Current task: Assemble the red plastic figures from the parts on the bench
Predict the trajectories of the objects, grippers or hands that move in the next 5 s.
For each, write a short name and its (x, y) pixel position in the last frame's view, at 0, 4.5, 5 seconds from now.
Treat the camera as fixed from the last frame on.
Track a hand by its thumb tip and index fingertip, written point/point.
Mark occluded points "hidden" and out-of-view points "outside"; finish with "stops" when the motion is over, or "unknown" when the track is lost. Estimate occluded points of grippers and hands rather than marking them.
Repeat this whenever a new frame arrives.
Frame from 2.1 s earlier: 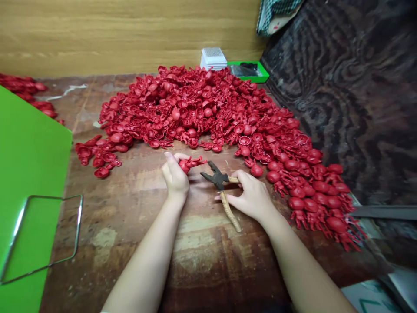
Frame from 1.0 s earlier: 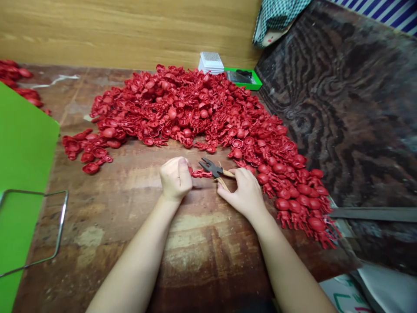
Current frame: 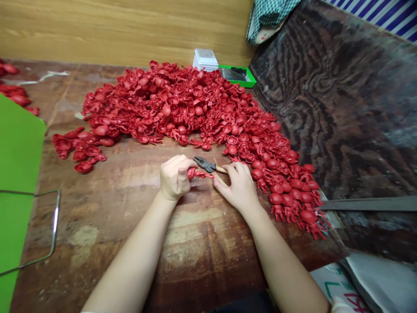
right hand: (215, 177)/(220, 170) (201, 157)/(201, 152) (201, 159)/(203, 156)

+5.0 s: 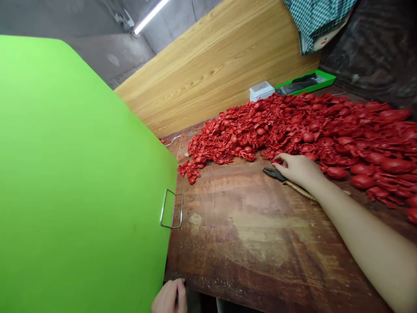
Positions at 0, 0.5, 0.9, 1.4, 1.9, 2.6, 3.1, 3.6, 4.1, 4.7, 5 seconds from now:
red plastic figure half: hidden hidden (192, 177) (215, 201) (242, 205) (306, 185) (325, 140) (306, 137) (314, 135) (371, 146) (382, 149)
red plastic figure half: hidden hidden (274, 154) (247, 161) (277, 206) hidden (332, 125) (314, 128) (319, 123) (367, 135) (375, 140)
right hand: (274, 164)/(276, 162) (274, 165)/(275, 163) (268, 154)/(268, 155) (252, 164)/(249, 155) (284, 209)/(257, 183) unknown

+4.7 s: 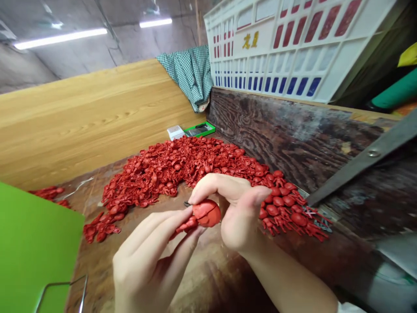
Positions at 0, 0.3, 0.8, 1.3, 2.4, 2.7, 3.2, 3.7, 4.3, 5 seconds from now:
red plastic figure half: (204, 218) (211, 218) (186, 223) (181, 234) (200, 217) (173, 200) (164, 217) (160, 223) stops
red plastic figure half: (201, 210) (208, 210) (189, 216) (183, 227) (197, 208) (185, 197) (176, 213) (172, 218) (172, 218) (165, 212)
left hand: (192, 229)/(195, 216) (206, 230)/(204, 208) (193, 249)/(178, 204) (183, 250)/(176, 222) (190, 233)/(195, 221) (176, 229)/(168, 213) (165, 229)/(162, 206) (167, 233)/(157, 206) (170, 236)/(155, 213) (166, 231)/(154, 211)
right hand: (254, 190)/(196, 213) (263, 178)/(203, 210) (191, 253)/(174, 214) (180, 279)/(169, 219) (209, 192)/(184, 211) (169, 228)/(166, 187) (168, 235)/(156, 211) (169, 235)/(151, 208) (168, 234)/(153, 207) (161, 239)/(141, 204)

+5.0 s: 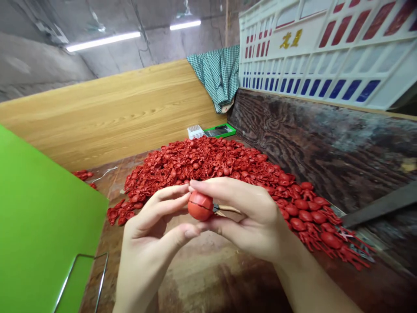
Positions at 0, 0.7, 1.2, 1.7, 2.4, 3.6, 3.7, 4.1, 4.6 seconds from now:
red plastic figure half: (199, 211) (206, 220) (194, 211) (198, 221) (188, 209) (198, 241) (198, 245) (193, 233) (190, 239)
red plastic figure half: (203, 202) (206, 209) (202, 204) (206, 214) (199, 207) (208, 233) (205, 236) (203, 225) (204, 235)
left hand: (201, 220)/(191, 199) (200, 228)/(194, 217) (195, 225)/(189, 198) (195, 226)/(193, 203) (202, 217)/(192, 196) (197, 238)/(192, 265) (194, 235)/(190, 260) (202, 242)/(194, 251) (198, 249)/(191, 256)
right hand: (197, 226)/(185, 190) (203, 243)/(185, 205) (201, 224)/(188, 188) (200, 232)/(197, 204) (196, 207)/(189, 195) (179, 256)/(219, 258) (182, 242)/(216, 253) (193, 229)/(211, 251) (193, 275)/(202, 255)

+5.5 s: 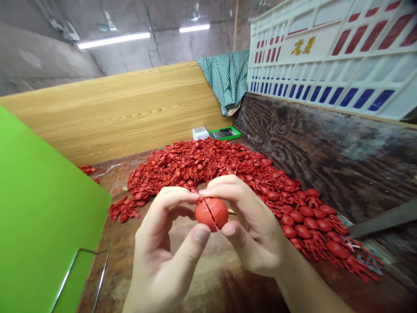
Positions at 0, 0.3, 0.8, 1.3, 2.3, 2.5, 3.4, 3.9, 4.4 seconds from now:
red plastic figure half: (205, 216) (201, 201) (212, 208) (211, 207) (219, 208) (217, 206) (203, 220) (196, 247) (199, 247)
red plastic figure half: (218, 211) (211, 197) (215, 199) (213, 200) (221, 199) (220, 199) (207, 216) (199, 242) (202, 241)
left hand: (203, 221)/(201, 199) (200, 210)/(197, 188) (204, 210)/(201, 202) (206, 205)/(198, 203) (209, 211)/(204, 198) (208, 208)/(204, 185) (194, 234)/(188, 194) (214, 250)/(187, 255) (200, 277)/(184, 245)
right hand: (220, 240)/(201, 200) (211, 233)/(203, 186) (213, 225)/(198, 189) (208, 219)/(199, 191) (215, 221)/(206, 193) (217, 228)/(205, 185) (209, 250)/(205, 213) (207, 265)/(199, 245) (213, 271)/(204, 226)

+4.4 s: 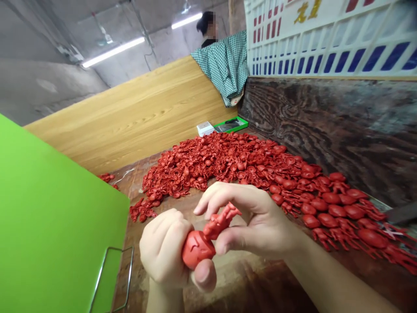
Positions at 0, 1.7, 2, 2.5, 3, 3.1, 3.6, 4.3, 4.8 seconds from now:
pliers with tan handles: (252, 210) (252, 210) (252, 210) (252, 210) (252, 210) (252, 210) (236, 210) outside hidden
red plastic figure half: (204, 243) (214, 214) (205, 222) (202, 231) (222, 187) (215, 196) outside outside hidden
red plastic figure half: (207, 237) (218, 211) (209, 219) (207, 226) (225, 185) (218, 195) outside outside hidden
right hand: (215, 267)/(207, 223) (217, 206)/(204, 215) (205, 219)/(198, 237) (200, 225)/(190, 241) (235, 178)/(217, 180) (258, 171)/(241, 175) (245, 211)/(249, 209) unknown

